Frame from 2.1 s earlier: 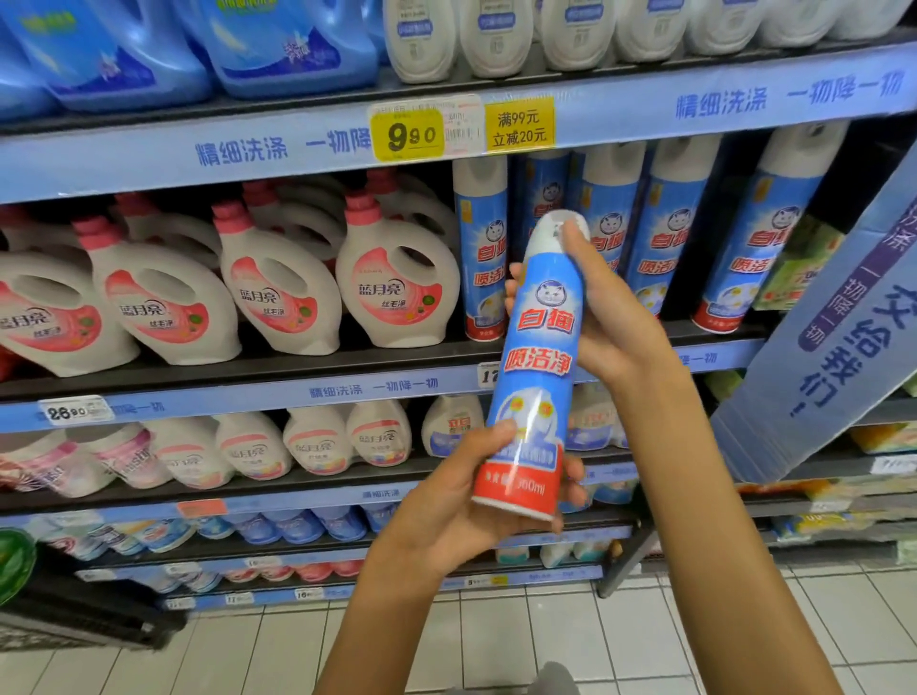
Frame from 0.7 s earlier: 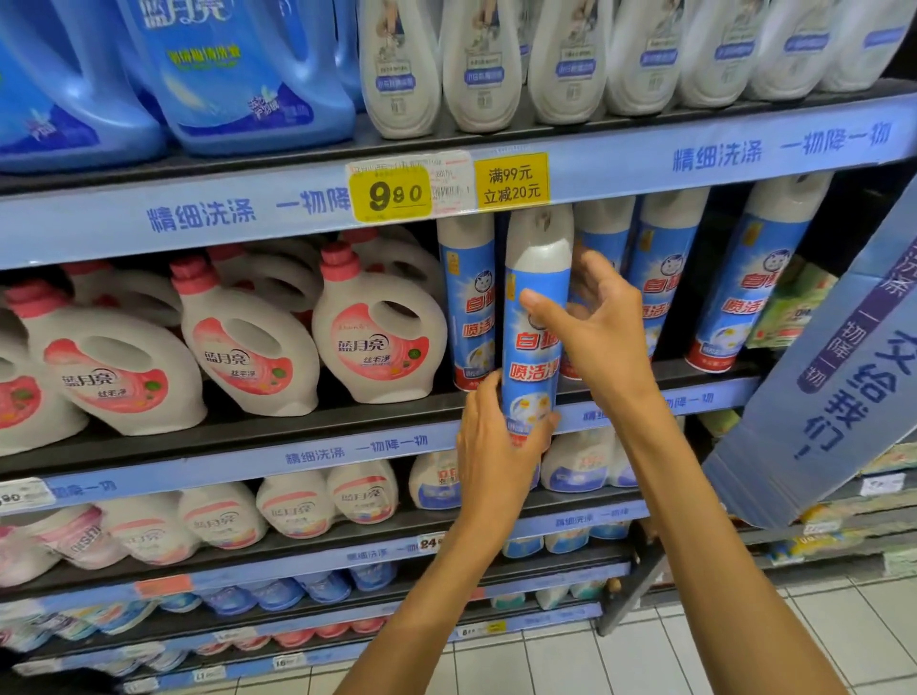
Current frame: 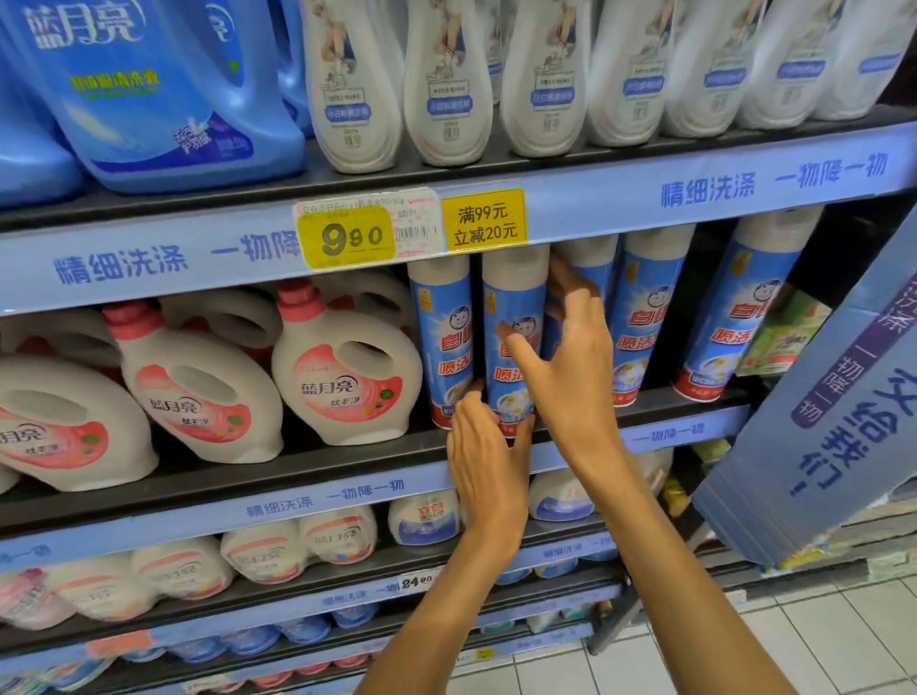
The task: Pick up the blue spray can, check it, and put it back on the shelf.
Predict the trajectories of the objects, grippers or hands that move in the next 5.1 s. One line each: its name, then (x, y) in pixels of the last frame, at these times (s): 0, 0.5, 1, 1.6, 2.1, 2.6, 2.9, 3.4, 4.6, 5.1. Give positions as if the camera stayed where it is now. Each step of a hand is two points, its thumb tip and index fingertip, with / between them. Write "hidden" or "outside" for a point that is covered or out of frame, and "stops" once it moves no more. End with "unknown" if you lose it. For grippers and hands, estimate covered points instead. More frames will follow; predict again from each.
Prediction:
blue spray can with white cap: (513, 332) (510, 318) (507, 293) stops
blue spray can with white cap: (446, 332) (446, 332) (434, 315) (456, 329) (492, 394) (469, 485) (487, 504) (483, 519) (477, 533) (474, 517)
left hand: (525, 420)/(488, 407) (518, 409)/(490, 392) (462, 423)/(435, 391) (458, 430)/(418, 389) (478, 478)/(451, 428) (456, 538)/(491, 528) (460, 538)/(533, 559) (453, 528)/(545, 591) (430, 590)/(535, 537) (492, 585)/(503, 551)
right hand: (506, 328)/(543, 296) (521, 337)/(537, 323) (424, 334)/(456, 334) (421, 314)/(481, 262) (478, 351)/(571, 284) (480, 360)/(472, 333) (502, 340)/(441, 368) (501, 348)/(453, 348) (446, 389)/(420, 438) (450, 364)/(429, 365)

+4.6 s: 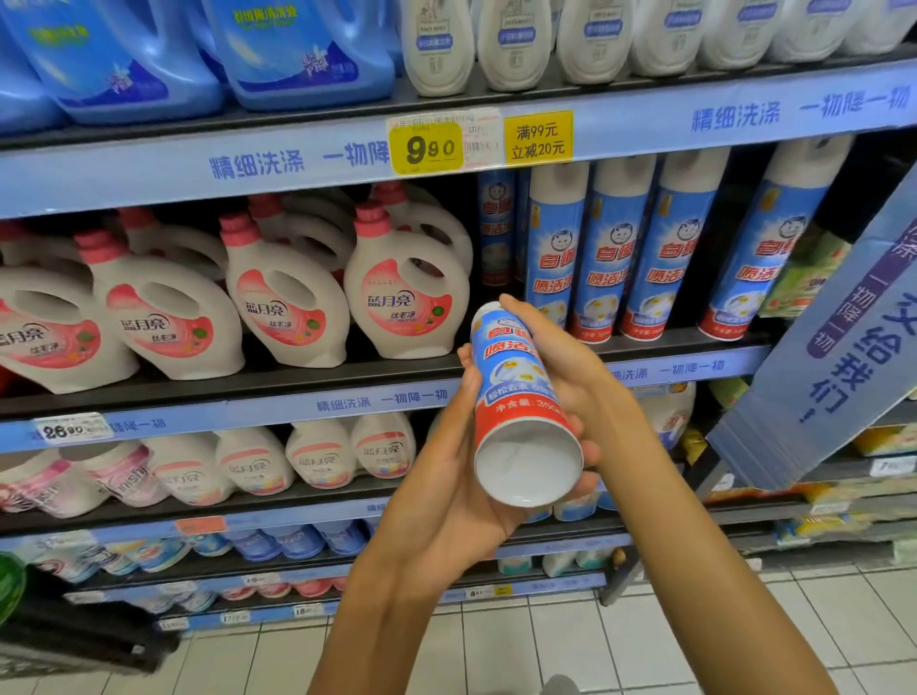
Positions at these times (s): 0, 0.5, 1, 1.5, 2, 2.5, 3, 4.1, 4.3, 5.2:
blue spray can with white cap: (516, 394) (515, 382) (529, 360) (536, 366) (522, 353) (513, 336) (504, 307) (484, 263) (489, 267) (494, 266)
left hand: (490, 378)/(564, 387) (528, 419)/(536, 413) (529, 423)/(513, 370) (533, 447)/(529, 407) (473, 385)/(539, 403) (538, 422)/(516, 377) (515, 381)/(494, 340) (504, 328)/(456, 306) (502, 330)/(457, 302) (492, 342)/(469, 319)
right hand: (493, 296)/(468, 339) (502, 258)/(482, 270) (499, 394)/(497, 300) (546, 294)/(525, 254) (560, 248)/(519, 250) (509, 276)/(505, 245) (504, 266)/(499, 238) (465, 255)/(489, 207) (458, 248)/(513, 203) (487, 260)/(525, 224)

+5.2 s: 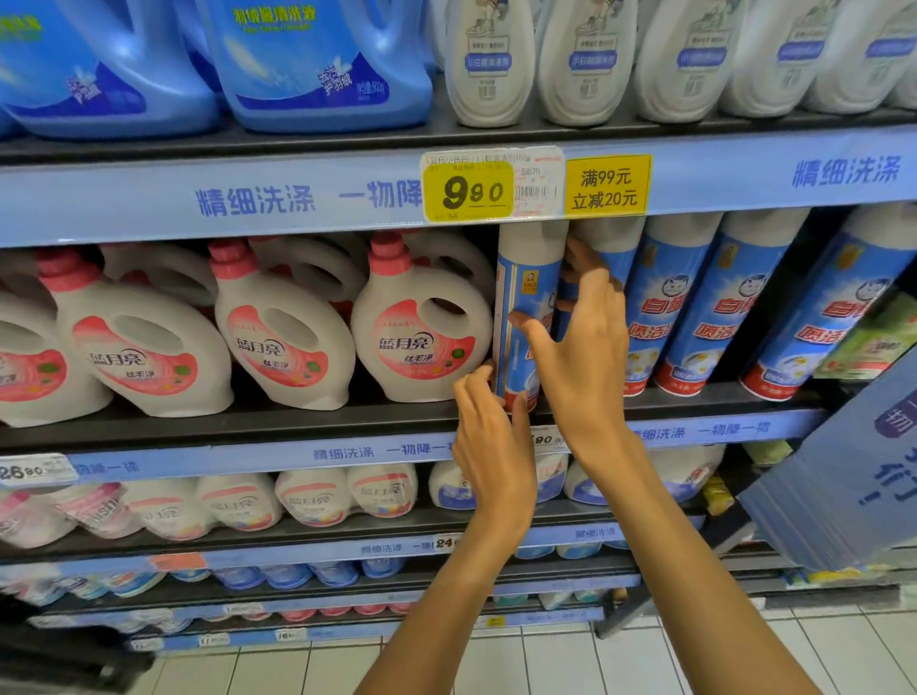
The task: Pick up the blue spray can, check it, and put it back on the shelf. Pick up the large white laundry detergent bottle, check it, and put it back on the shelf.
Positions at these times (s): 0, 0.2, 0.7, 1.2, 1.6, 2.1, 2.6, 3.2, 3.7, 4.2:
white detergent bottle with pink cap: (420, 327) (420, 327) (415, 325) (411, 339) (413, 408) (350, 475) (358, 498) (338, 473) (372, 434) (366, 447)
left hand: (515, 394)/(490, 367) (519, 403)/(494, 365) (430, 413)/(406, 377) (411, 425)/(379, 392) (371, 465)/(363, 425) (279, 517)/(320, 481) (309, 515)/(354, 511) (244, 509)/(321, 464) (345, 481)/(390, 493) (285, 465)/(356, 433)
right hand: (519, 308)/(565, 269) (520, 311)/(561, 295) (413, 324)/(444, 324) (408, 342)/(434, 324) (428, 359)/(433, 326) (373, 404)/(346, 390) (356, 334)/(346, 393) (354, 360)/(330, 343) (386, 320)/(319, 335) (383, 332)/(374, 396)

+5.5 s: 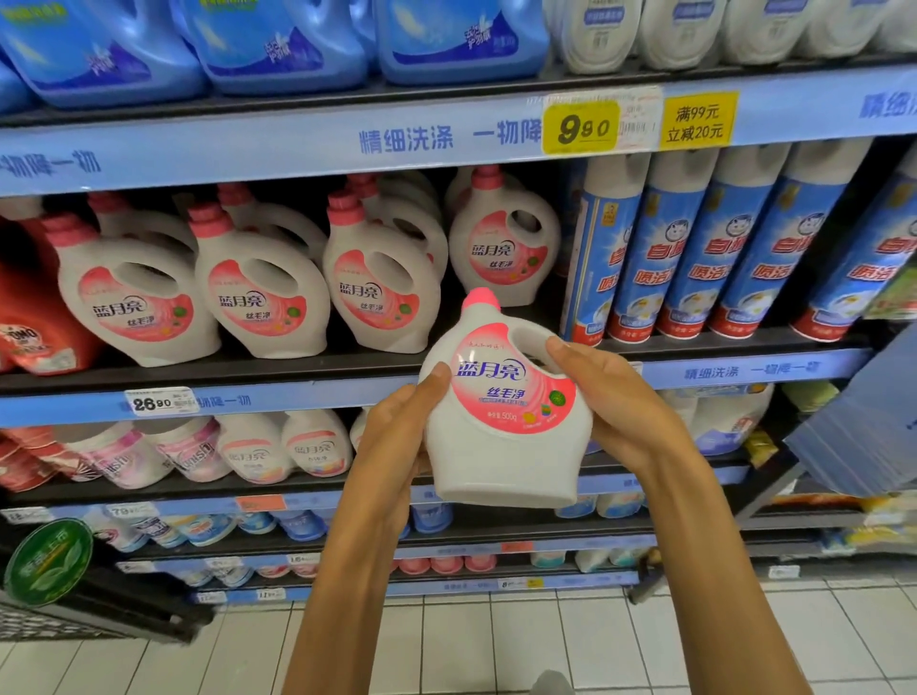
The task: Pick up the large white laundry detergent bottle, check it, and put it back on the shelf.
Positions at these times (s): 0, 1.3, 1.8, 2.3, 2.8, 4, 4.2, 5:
white detergent bottle with pink cap: (504, 404) (515, 354) (505, 328) (482, 350) (505, 317) (504, 285) (501, 283) (505, 269)
left hand: (443, 366)/(463, 379) (427, 341)/(468, 339) (551, 435)/(455, 316) (484, 453)/(509, 379) (551, 399)/(479, 303) (496, 314)/(446, 310) (493, 326)/(453, 313) (370, 349)/(344, 323)
right hand: (543, 345)/(520, 349) (544, 345)/(523, 270) (505, 292)/(514, 227) (497, 255)/(492, 272) (469, 288)/(489, 247) (524, 303)/(557, 260) (522, 317)/(556, 270) (389, 278)/(413, 272)

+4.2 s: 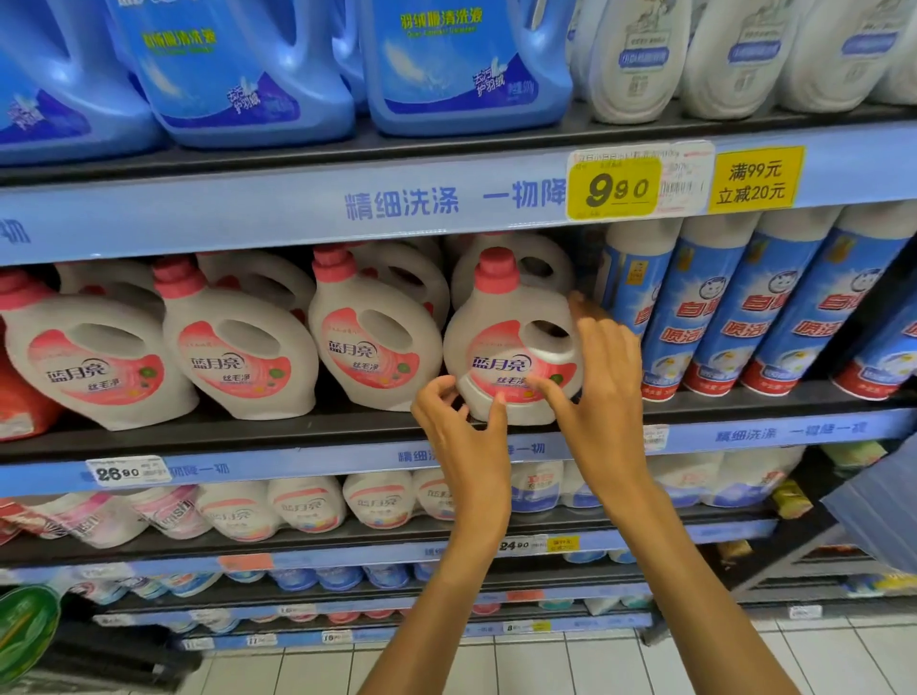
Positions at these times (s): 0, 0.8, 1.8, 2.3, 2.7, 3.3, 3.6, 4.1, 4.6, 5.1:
white detergent bottle with pink cap: (372, 337) (371, 335) (347, 433) (329, 461) (366, 470) (308, 461) (332, 444) (361, 459) (344, 453) (374, 464)
left hand: (501, 389)/(457, 375) (362, 414)/(334, 384) (261, 427)/(310, 425) (249, 442)/(307, 437) (294, 460)/(336, 431) (187, 543)/(305, 466) (220, 455)/(294, 435) (297, 470)/(362, 453) (228, 446)/(331, 435) (275, 455)/(342, 461)
right hand: (534, 380)/(574, 328) (383, 341)/(411, 332) (363, 375)/(370, 352) (353, 362)/(309, 351) (400, 317)/(385, 326) (349, 334)/(349, 312) (368, 328)/(362, 344) (342, 360)/(360, 322) (334, 339)/(360, 365) (409, 381)/(389, 373)

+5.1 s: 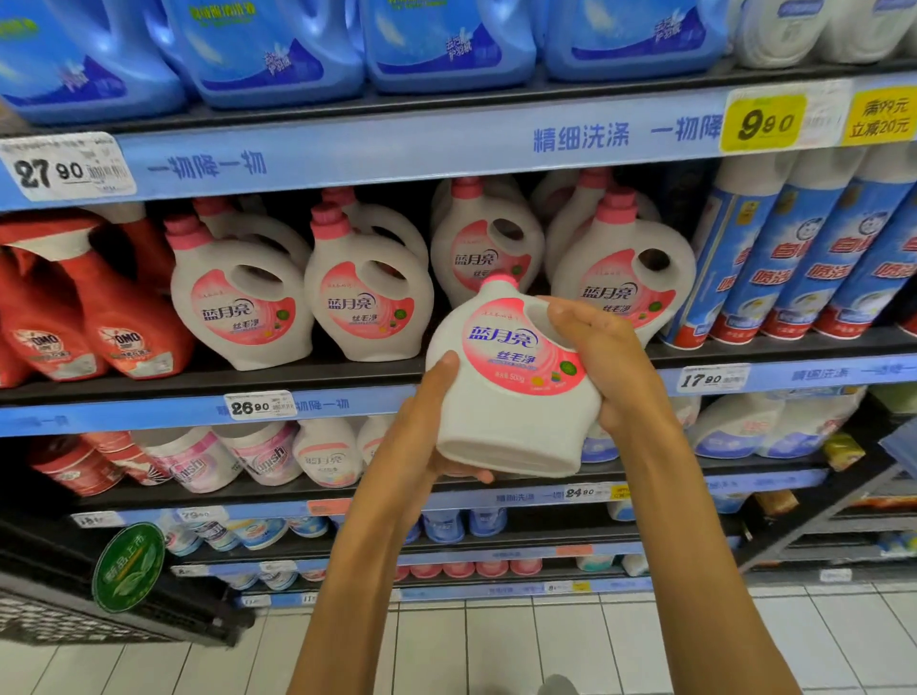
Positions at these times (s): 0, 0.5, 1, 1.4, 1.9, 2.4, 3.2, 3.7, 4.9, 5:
white detergent bottle with pink cap: (516, 380) (507, 386) (493, 339) (514, 359) (518, 346) (503, 344) (507, 370) (482, 314) (485, 281) (484, 279)
left hand: (460, 357)/(500, 372) (464, 377)/(489, 373) (476, 391)/(458, 343) (514, 430)/(495, 364) (532, 415)/(488, 321) (469, 364)/(463, 343) (487, 394)/(506, 423) (477, 344)/(456, 308) (468, 347)/(436, 316) (475, 350)/(439, 314)
right hand: (544, 309)/(527, 302) (541, 320)/(531, 324) (525, 333)/(537, 271) (578, 309)/(547, 287) (500, 295)/(530, 269) (535, 292)/(531, 271) (531, 246)/(493, 291) (480, 260)/(513, 258) (499, 268)/(522, 292) (503, 263)/(515, 272)

